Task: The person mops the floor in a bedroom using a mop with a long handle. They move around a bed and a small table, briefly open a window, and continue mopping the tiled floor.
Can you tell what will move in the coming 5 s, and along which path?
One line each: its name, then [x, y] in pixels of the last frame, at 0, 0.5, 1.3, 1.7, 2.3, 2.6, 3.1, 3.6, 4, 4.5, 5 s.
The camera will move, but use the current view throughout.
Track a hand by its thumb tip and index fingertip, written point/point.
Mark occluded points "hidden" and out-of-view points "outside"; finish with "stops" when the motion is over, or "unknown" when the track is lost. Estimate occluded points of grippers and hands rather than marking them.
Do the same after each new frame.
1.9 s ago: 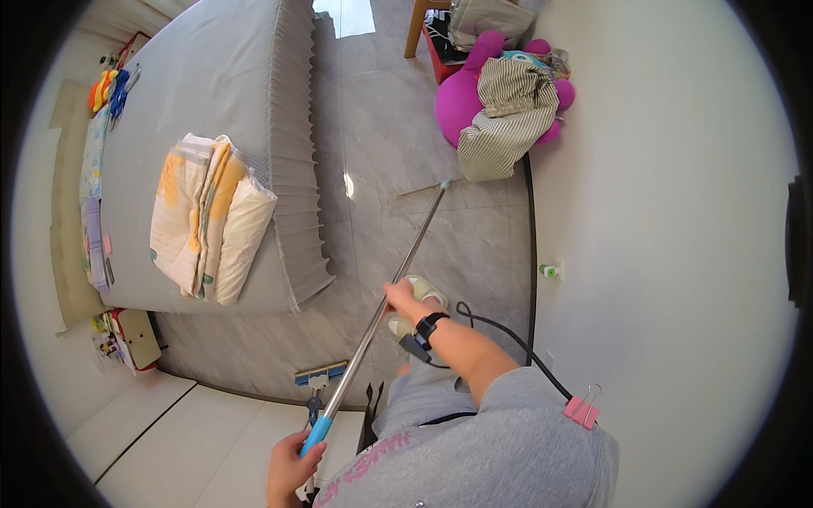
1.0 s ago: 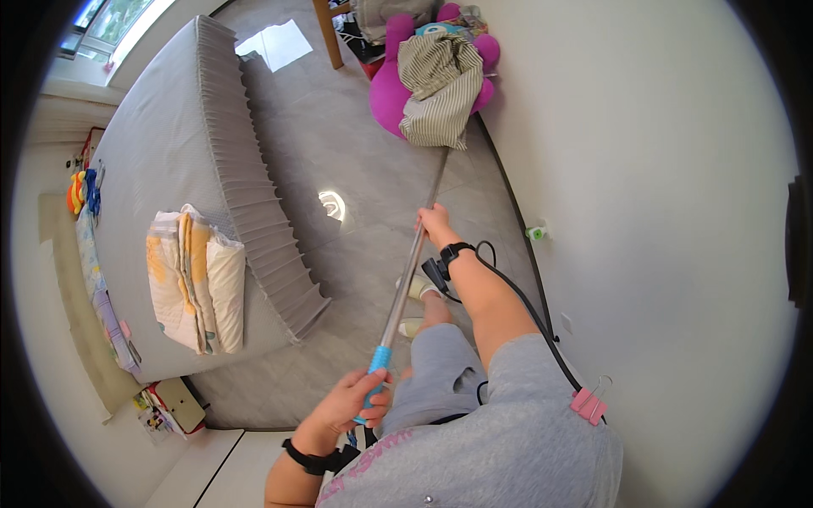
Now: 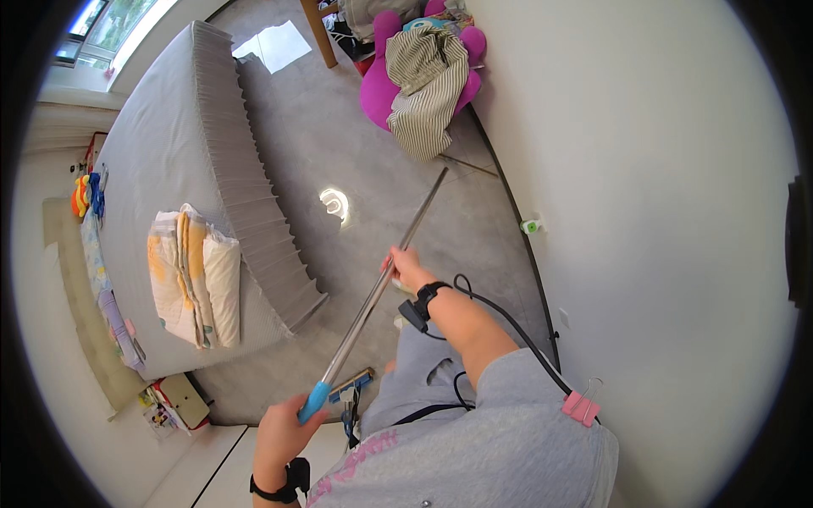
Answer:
floor squeegee mop with light blue grip: [384, 281] [399, 319] [352, 311] [333, 363] [363, 378] [340, 372] [353, 401] [358, 379] [368, 409] [401, 385] [442, 367]
left hand: [326, 418]/[309, 409] [305, 427]/[296, 412] [280, 453]/[265, 437] [298, 503]/[289, 494] outside outside outside/[341, 502] [342, 485]/[345, 481] outside [342, 492]/[334, 481] [368, 475]/[355, 462]
right hand: [391, 251]/[391, 255] [412, 294]/[410, 296] [355, 288]/[355, 294] [340, 338]/[340, 344] [364, 365]/[370, 370] [340, 352]/[347, 356] [355, 372]/[362, 378] [361, 342]/[365, 346] [370, 382]/[372, 385] [400, 347]/[398, 358] [441, 329]/[435, 335]

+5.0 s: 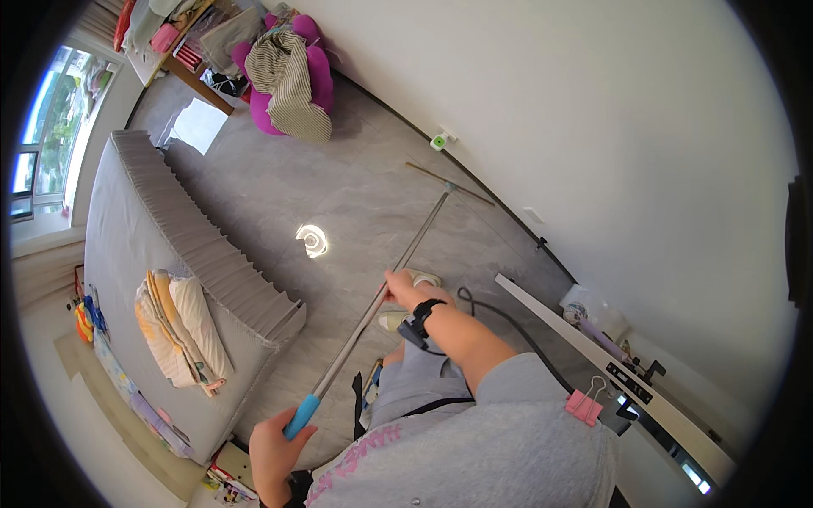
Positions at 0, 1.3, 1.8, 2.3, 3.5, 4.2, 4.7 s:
floor squeegee mop with light blue grip: [379, 300] [430, 317] [478, 310] [486, 313] [361, 316] [328, 353] [329, 384]
left hand: [314, 432]/[297, 419] [340, 401]/[332, 387] [428, 351]/[415, 349] [434, 361]/[422, 354] [265, 437]/[251, 414] [286, 487]/[269, 473] outside
right hand: [385, 271]/[384, 282] [443, 290]/[439, 297] [492, 294]/[489, 297] [495, 298]/[494, 300] [364, 294]/[364, 300] [331, 321]/[334, 328] [329, 363]/[333, 365]

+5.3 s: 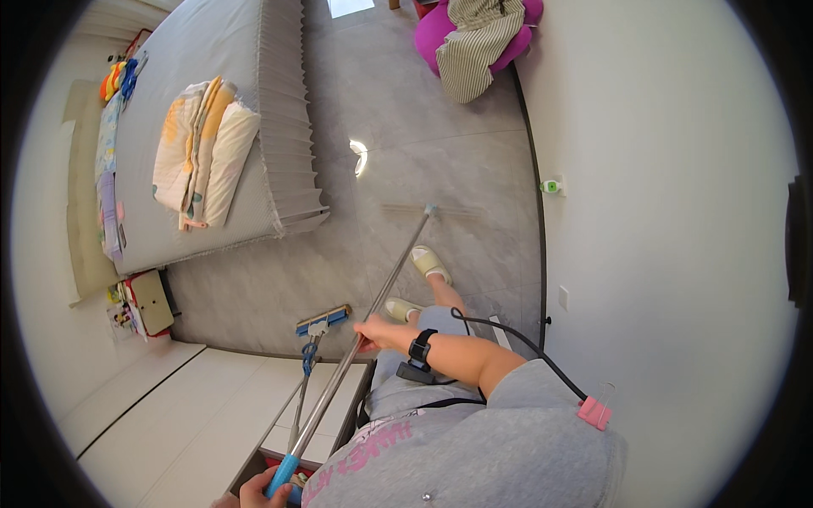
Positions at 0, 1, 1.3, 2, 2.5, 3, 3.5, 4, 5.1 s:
floor squeegee mop with light blue grip: [356, 347] [325, 368] [352, 382] [362, 381] [362, 330] [361, 355] [395, 347] [400, 405] [405, 429]
white door with black handle: [500, 333] [500, 333] [500, 333] [500, 333] [500, 333] [500, 333] [500, 333] [558, 465] [560, 488]
left hand: [287, 488]/[283, 472] [338, 487]/[338, 476] [348, 496]/[348, 482] [320, 483]/[320, 475] [313, 447]/[308, 434] [284, 462]/[285, 456] [292, 442]/[286, 430] [305, 435]/[289, 422] [327, 454]/[310, 438]
right hand: [352, 327]/[357, 334] [319, 340]/[327, 344] [351, 352]/[357, 355] [367, 347]/[369, 350] [372, 292]/[373, 301] [369, 324]/[368, 331] [407, 316]/[400, 327] [528, 372]/[524, 372] [531, 374]/[533, 371]

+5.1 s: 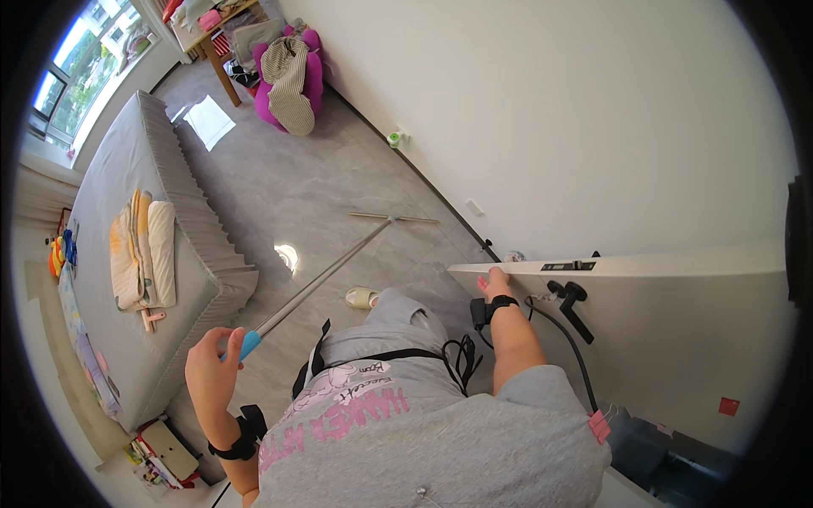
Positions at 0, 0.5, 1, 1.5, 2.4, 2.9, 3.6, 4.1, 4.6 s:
floor squeegee mop with light blue grip: [311, 286] [310, 300] [307, 303] [324, 313] [271, 374] [333, 362] [372, 397] [348, 371] [354, 356]
white door with black handle: [610, 317] [609, 315] [618, 306] [607, 286] stops
left hand: [240, 331]/[233, 340] [245, 348]/[237, 356] [253, 364]/[245, 364] [273, 391]/[255, 383] [308, 451]/[305, 457] [362, 480]/[360, 475] [378, 504]/[375, 505] [353, 477]/[345, 477] [326, 459]/[313, 457]
right hand: [490, 269]/[495, 270] [522, 265]/[523, 264] [504, 255]/[502, 256] [341, 276]/[346, 282] [270, 366]/[276, 368] [338, 350]/[343, 352] [371, 370]/[375, 374] [350, 340]/[354, 349] [367, 323]/[369, 332]

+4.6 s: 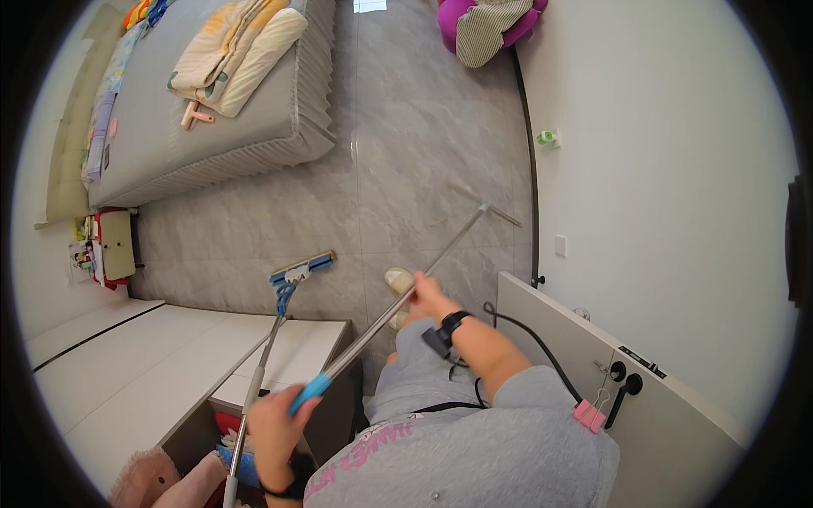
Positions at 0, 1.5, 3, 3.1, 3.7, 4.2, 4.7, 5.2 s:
floor squeegee mop with light blue grip: [400, 302] [361, 305] [312, 324] [310, 324] [329, 277] [390, 221] [408, 216] [378, 199]
blue and white sponge mop: [260, 368] [260, 368] [260, 368] [260, 368] [260, 368] [252, 380] [246, 426] [295, 495]
left hand: [317, 401]/[301, 390] [309, 444]/[290, 425] [315, 462]/[303, 455] [316, 461]/[303, 454] [258, 458]/[269, 453] [220, 441]/[223, 436] [203, 474]/[223, 477] outside
right hand: [416, 273]/[410, 282] [367, 279]/[367, 289] [319, 300]/[323, 307] [318, 300]/[322, 307] [324, 255]/[326, 259] [382, 207]/[382, 214] [399, 208]/[400, 218] [362, 198]/[370, 212]

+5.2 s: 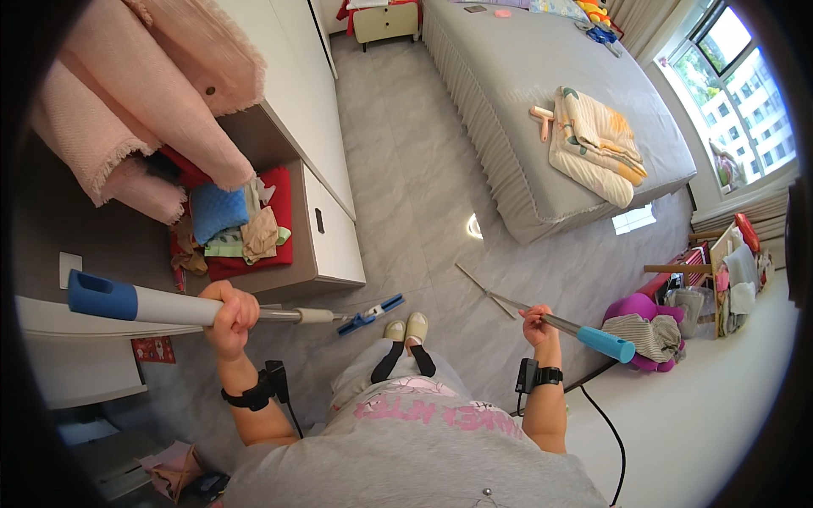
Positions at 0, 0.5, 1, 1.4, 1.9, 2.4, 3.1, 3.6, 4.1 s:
floor squeegee mop with light blue grip: [536, 315] [534, 308] [511, 303] [475, 234] [426, 129] [370, 38] [336, 29] stops
blue and white sponge mop: [286, 315] [252, 313] [232, 292] [217, 261] [217, 261] hidden hidden hidden hidden
left hand: [233, 297]/[230, 315] [213, 285]/[212, 296] [220, 278]/[215, 297] [331, 250]/[330, 236] [427, 43]/[446, 57] outside/[380, 12] [329, 12]/[327, 21] [351, 15]/[352, 23] [354, 8]/[354, 11]
right hand: [537, 304]/[522, 309] [535, 300]/[521, 305] [509, 292]/[509, 296] [463, 217]/[469, 222] [415, 109]/[416, 114] [372, 63]/[375, 68] [332, 50]/[335, 53] [339, 40]/[345, 43] [339, 46]/[345, 43]

